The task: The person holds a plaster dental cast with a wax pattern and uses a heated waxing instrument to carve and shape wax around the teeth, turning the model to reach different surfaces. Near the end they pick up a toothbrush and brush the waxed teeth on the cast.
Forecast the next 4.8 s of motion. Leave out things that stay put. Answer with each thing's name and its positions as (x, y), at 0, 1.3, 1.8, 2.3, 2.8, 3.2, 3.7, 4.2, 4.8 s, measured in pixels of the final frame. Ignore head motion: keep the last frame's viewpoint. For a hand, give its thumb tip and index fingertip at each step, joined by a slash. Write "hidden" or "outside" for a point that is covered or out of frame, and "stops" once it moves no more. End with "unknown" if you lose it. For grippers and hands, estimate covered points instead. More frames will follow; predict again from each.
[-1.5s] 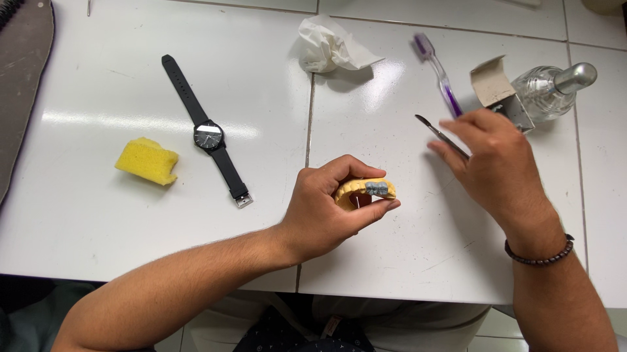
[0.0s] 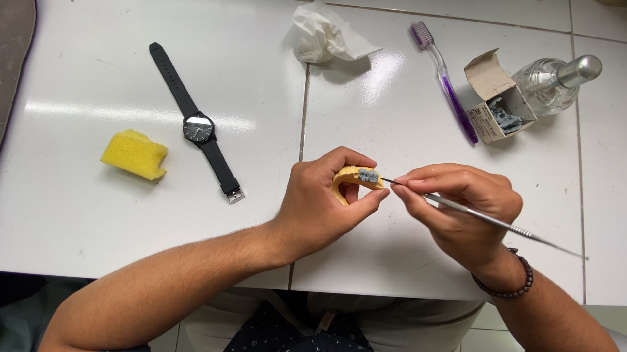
yellow plaster dental cast with blue wax: (355, 177) (357, 183) (359, 173) (353, 175) (360, 194) (357, 191) (352, 187) stops
metal wax carving instrument: (480, 216) (492, 225) (510, 181) (493, 209) (483, 245) (529, 220) (449, 235) (452, 237) (453, 244)
left hand: (382, 194)/(372, 172) (389, 199)/(376, 174) (390, 210)/(385, 157) (370, 219)/(383, 172) (380, 204)/(389, 182) (380, 201)/(388, 181) (375, 193)/(377, 174) (367, 195)/(373, 171) (366, 194)/(371, 173)
right hand: (400, 186)/(413, 181) (407, 191)/(422, 202) (445, 149)/(446, 145) (413, 188)/(420, 181) (402, 202)/(418, 204) (479, 181)/(442, 157) (394, 200)/(402, 185) (389, 198)/(406, 197) (385, 197)/(405, 208)

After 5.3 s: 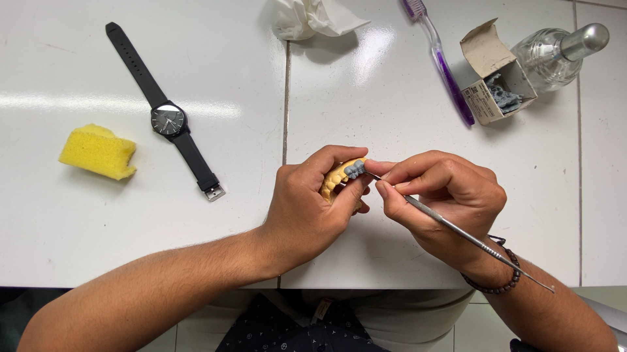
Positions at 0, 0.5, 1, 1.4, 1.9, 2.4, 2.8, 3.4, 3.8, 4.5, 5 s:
yellow plaster dental cast with blue wax: (344, 173) (352, 172) (351, 177) (349, 174) (350, 172) (351, 174) (352, 183) (350, 179) (345, 163) (344, 173) (345, 175)
metal wax carving instrument: (457, 230) (514, 204) (504, 206) (490, 207) (468, 209) (517, 206) (481, 209) (482, 212) (473, 216) (466, 211) (470, 215)
left hand: (360, 181)/(367, 157) (376, 188)/(387, 162) (380, 194)/(388, 167) (381, 193)/(382, 163) (379, 190)/(380, 163) (385, 190)/(379, 162) (373, 181)/(383, 169) (375, 180)/(381, 170) (378, 183)/(367, 154) (373, 195)/(363, 157) (370, 197)/(360, 152)
right hand: (382, 182)/(404, 193) (436, 154)/(450, 152) (421, 160)/(438, 162) (414, 166)/(424, 159) (415, 163)/(423, 153) (523, 159)/(432, 122) (460, 157)/(407, 148) (468, 163)/(406, 149) (398, 174)/(411, 161) (399, 168)/(401, 157) (445, 166)/(400, 149)

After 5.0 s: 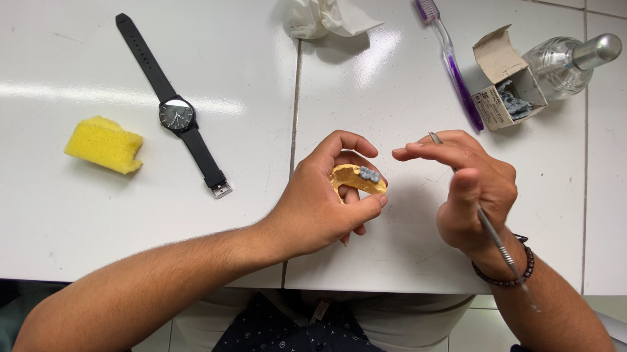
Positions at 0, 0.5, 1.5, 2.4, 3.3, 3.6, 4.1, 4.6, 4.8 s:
yellow plaster dental cast with blue wax: (356, 178) (359, 179) (363, 198) (359, 191) (361, 196) (363, 202) (355, 180) (359, 180) (363, 170)
metal wax carving instrument: (486, 223) (484, 204) (504, 199) (492, 233) (529, 211) (512, 200) (497, 175) (498, 194) (495, 200)
left hand: (381, 201)/(372, 155) (379, 205)/(372, 161) (396, 242)/(394, 170) (391, 227)/(381, 153) (395, 233)/(394, 172) (394, 243)/(392, 203) (393, 222)/(387, 174) (378, 190)/(383, 165) (365, 190)/(382, 139)
right hand: (463, 173)/(413, 154) (429, 148)/(435, 144) (429, 172)/(425, 156) (410, 204)/(421, 200) (478, 173)/(432, 156) (520, 159)/(438, 181) (426, 172)/(426, 166) (414, 181)/(417, 171) (408, 189)/(414, 180)

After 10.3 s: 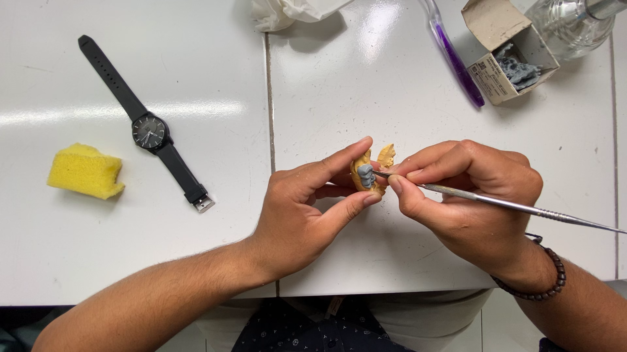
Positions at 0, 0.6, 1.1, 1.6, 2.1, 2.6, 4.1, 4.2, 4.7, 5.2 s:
yellow plaster dental cast with blue wax: (368, 173) (379, 193) (382, 200) (383, 205) (351, 188) (352, 196) (363, 215) stops
metal wax carving instrument: (500, 202) (527, 175) (549, 167) (532, 165) (508, 196) (470, 250) (493, 238) (501, 240) (512, 232) (500, 233)
left hand: (371, 202)/(372, 141) (364, 202)/(372, 136) (372, 209)/(388, 144) (368, 208)/(391, 150) (340, 173)/(386, 154) (344, 180)/(383, 164) (350, 205)/(377, 204) (351, 205)/(377, 206) (351, 204)/(376, 206) (354, 209)/(378, 208)
right hand: (397, 175)/(416, 177) (453, 142)/(460, 136) (506, 139)/(446, 112) (536, 131)/(458, 106) (468, 150)/(432, 164) (431, 222)/(400, 200) (495, 233)/(425, 187) (506, 228)/(424, 184) (556, 234)/(439, 170) (504, 204)/(436, 166)

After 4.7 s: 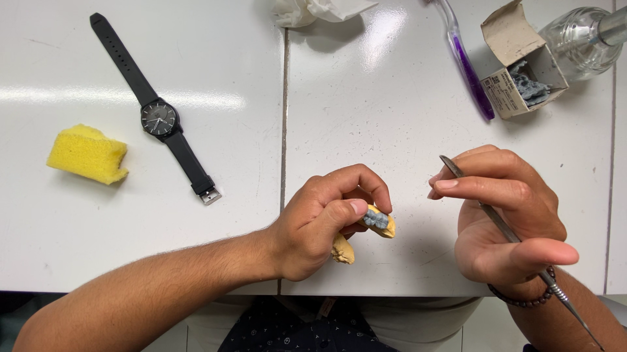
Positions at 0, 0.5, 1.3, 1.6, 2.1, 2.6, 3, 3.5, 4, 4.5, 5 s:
yellow plaster dental cast with blue wax: (371, 221) (373, 223) (355, 212) (355, 209) (354, 209) (353, 199) (351, 195) (351, 194) (350, 194) (354, 194) (355, 191)
metal wax carving instrument: (519, 246) (510, 246) (495, 216) (514, 201) (514, 209) (508, 204) (482, 215) (482, 215) (482, 216) (486, 213) (517, 207)
left hand: (360, 208)/(383, 212) (363, 214)/(385, 214) (353, 188)/(381, 203) (352, 181)/(382, 199) (353, 177)/(383, 200) (343, 161)/(379, 189) (337, 152)/(376, 185) (338, 151)/(377, 184) (338, 155)/(375, 186) (340, 160)/(376, 188) (390, 223)/(378, 186)
right hand: (565, 251)/(449, 181) (518, 219)/(448, 177) (434, 167)/(431, 144) (435, 158)/(430, 139) (431, 167)/(434, 156) (441, 161)/(434, 148) (389, 200)/(400, 168) (388, 200)/(399, 168) (387, 201)/(398, 168) (398, 192)/(407, 163) (445, 170)/(422, 150)

